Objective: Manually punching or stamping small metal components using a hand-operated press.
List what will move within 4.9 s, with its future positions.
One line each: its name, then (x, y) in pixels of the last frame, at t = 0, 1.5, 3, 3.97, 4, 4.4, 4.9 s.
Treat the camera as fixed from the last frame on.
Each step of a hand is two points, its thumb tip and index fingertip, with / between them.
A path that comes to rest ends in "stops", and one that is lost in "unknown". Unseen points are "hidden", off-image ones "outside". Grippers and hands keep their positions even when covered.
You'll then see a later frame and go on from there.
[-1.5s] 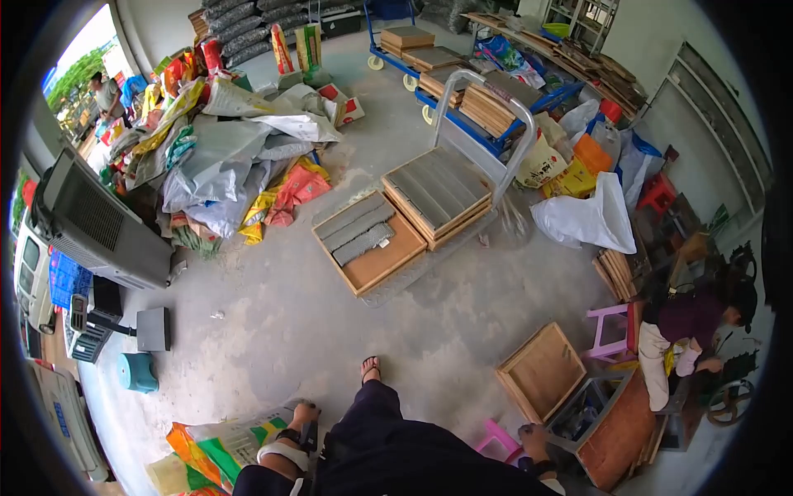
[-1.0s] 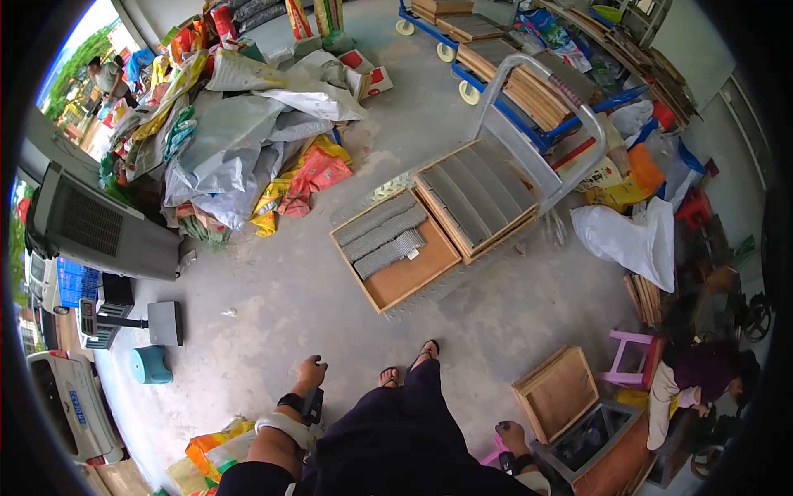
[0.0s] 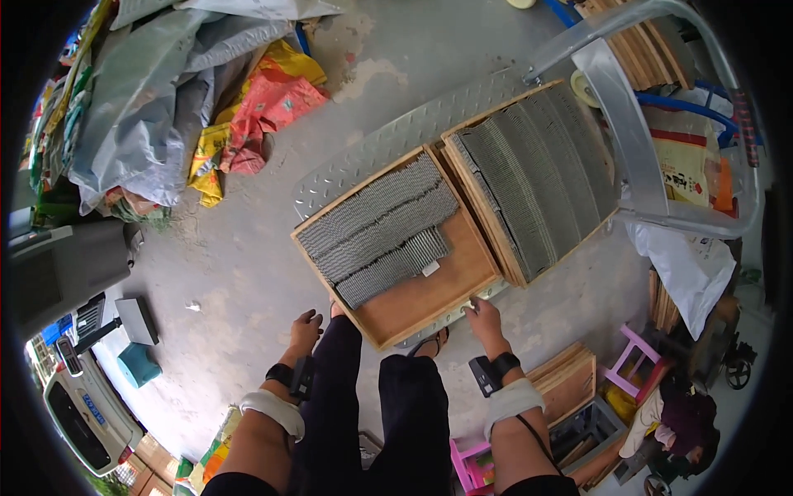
wooden tray partly filled with metal parts: (396, 246) (399, 248) (378, 281) (420, 379) (428, 387) (502, 452) (560, 476)
left hand: (319, 318)/(315, 311) (352, 313)/(341, 305) (297, 340)/(286, 317) (305, 318)/(304, 328) (328, 327)/(325, 339) (526, 403)/(486, 402) (617, 440)/(604, 444)
right hand: (465, 309)/(472, 298) (483, 243)/(486, 233) (464, 270)/(470, 278) (483, 440)/(469, 442) (482, 444)/(467, 444) outside outside

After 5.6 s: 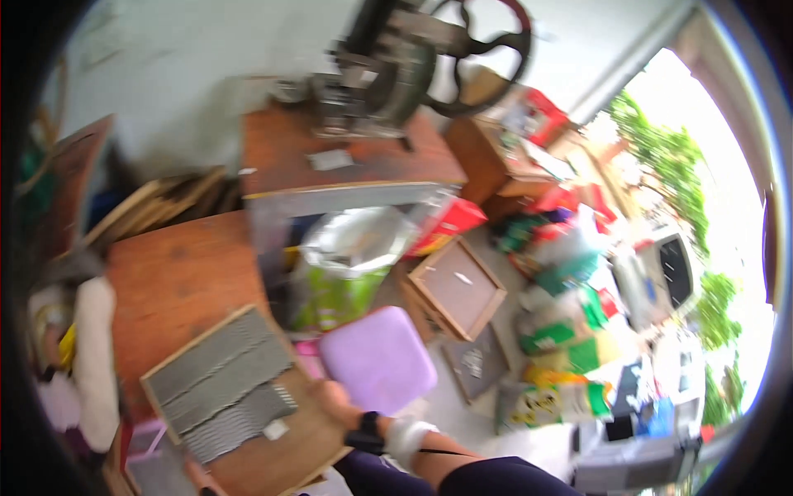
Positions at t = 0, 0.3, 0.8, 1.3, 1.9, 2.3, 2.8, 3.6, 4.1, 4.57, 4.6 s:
wooden tray partly filled with metal parts: (243, 414) (228, 387) (234, 388) (218, 367) (205, 341) (206, 339) (207, 344) (202, 343) (205, 337) (200, 332) (200, 330)
left hand: (191, 452)/(193, 443) (163, 416)/(168, 407) (211, 486)/(233, 487) (203, 447)/(210, 446) (181, 419)/(186, 418) (187, 414)/(195, 411) (189, 422)/(195, 418) (186, 420)/(192, 417) (190, 413)/(194, 409) stops
right hand: (309, 389)/(315, 397) (288, 380)/(295, 377) (334, 436)/(344, 423) (311, 409)/(325, 406) (288, 390)/(298, 375) (260, 319)/(274, 293) (272, 327)/(272, 296) (264, 316)/(262, 283) (270, 334)/(276, 311) (272, 325)/(278, 306) (272, 325)/(279, 305)

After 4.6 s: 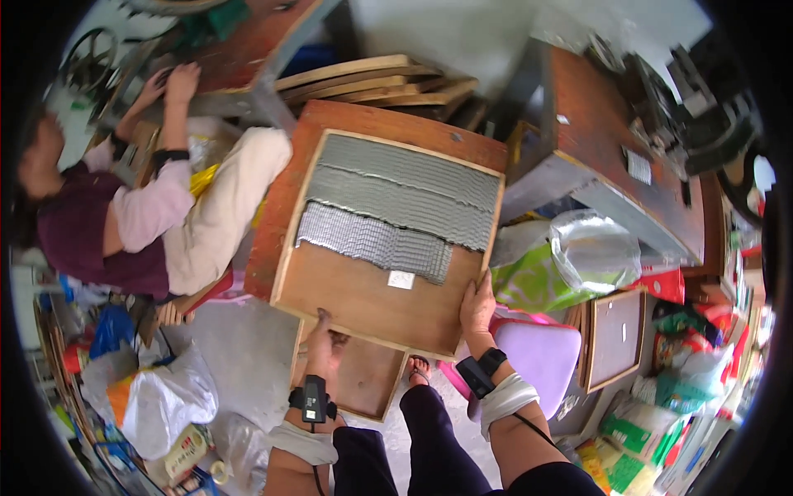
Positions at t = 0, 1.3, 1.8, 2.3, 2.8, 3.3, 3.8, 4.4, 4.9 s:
left hand: (323, 313)/(331, 315) outside outside outside outside outside outside outside outside
right hand: (471, 283)/(489, 267) (347, 422)/(348, 415) outside outside/(357, 492) (345, 493)/(331, 486) (346, 494)/(334, 485) (343, 491)/(331, 481) outside/(356, 491) (349, 487)/(348, 479)

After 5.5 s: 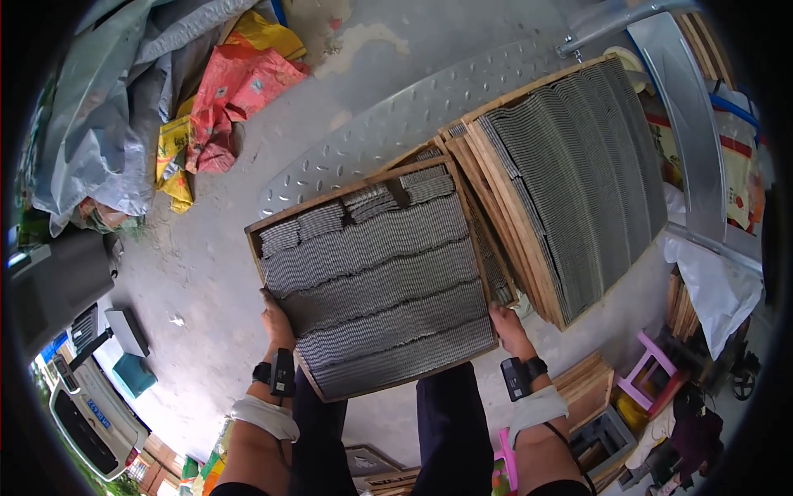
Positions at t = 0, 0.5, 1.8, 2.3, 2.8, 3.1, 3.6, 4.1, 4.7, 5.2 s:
dark wooden tray full of metal parts: (375, 280) (356, 305) outside outside outside outside outside (588, 493) outside (591, 493)
left hand: (262, 289)/(278, 300) (220, 304)/(237, 304) outside outside/(621, 494) (637, 486)/(628, 483) (633, 480)/(626, 476) (625, 475)/(624, 468) (623, 465)/(624, 457) (629, 466)/(630, 459) (588, 482)/(589, 481)
right hand: (492, 306)/(486, 317) (473, 329)/(464, 339) outside outside outside outside outside outside outside outside

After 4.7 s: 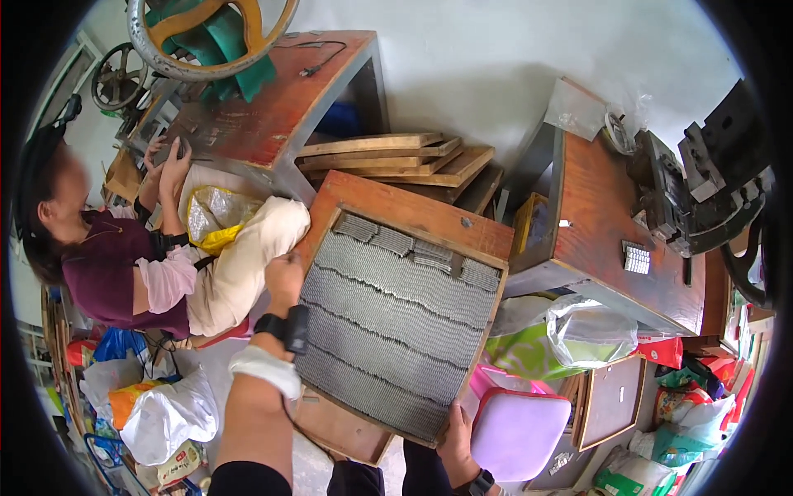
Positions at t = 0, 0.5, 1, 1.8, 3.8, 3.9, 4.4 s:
dark wooden tray full of metal parts: (392, 327) (390, 324) (377, 317) stops
left hand: (296, 251)/(294, 263) (366, 401)/(363, 403) (379, 426)/(381, 420) outside outside outside outside
right hand: (457, 402)/(443, 400) (457, 399)/(451, 396) (480, 431)/(483, 432) (386, 438)/(396, 431) outside outside outside

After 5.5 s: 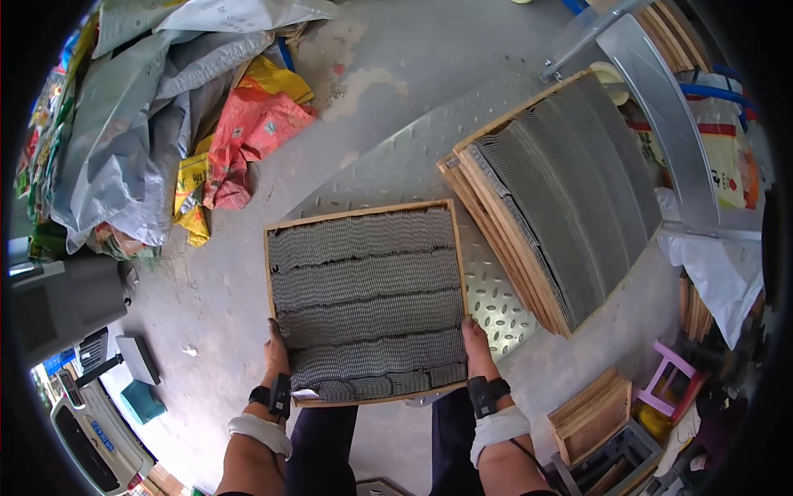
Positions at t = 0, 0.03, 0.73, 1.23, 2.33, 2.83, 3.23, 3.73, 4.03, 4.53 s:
light wooden tray full of metal parts: (368, 305) (363, 307) (410, 442) outside outside outside outside outside stops
left hand: (266, 321)/(278, 338) (264, 323)/(277, 339) (255, 416)/(277, 417) outside/(357, 476) (652, 480)/(633, 483) (658, 477)/(643, 479) (659, 478)/(654, 470) (657, 480)/(657, 468) (656, 473)/(657, 463) (655, 473)/(656, 465)
right hand: (463, 317)/(455, 326) (462, 316)/(455, 326) (509, 465)/(492, 476) outside outside outside outside outside outside outside

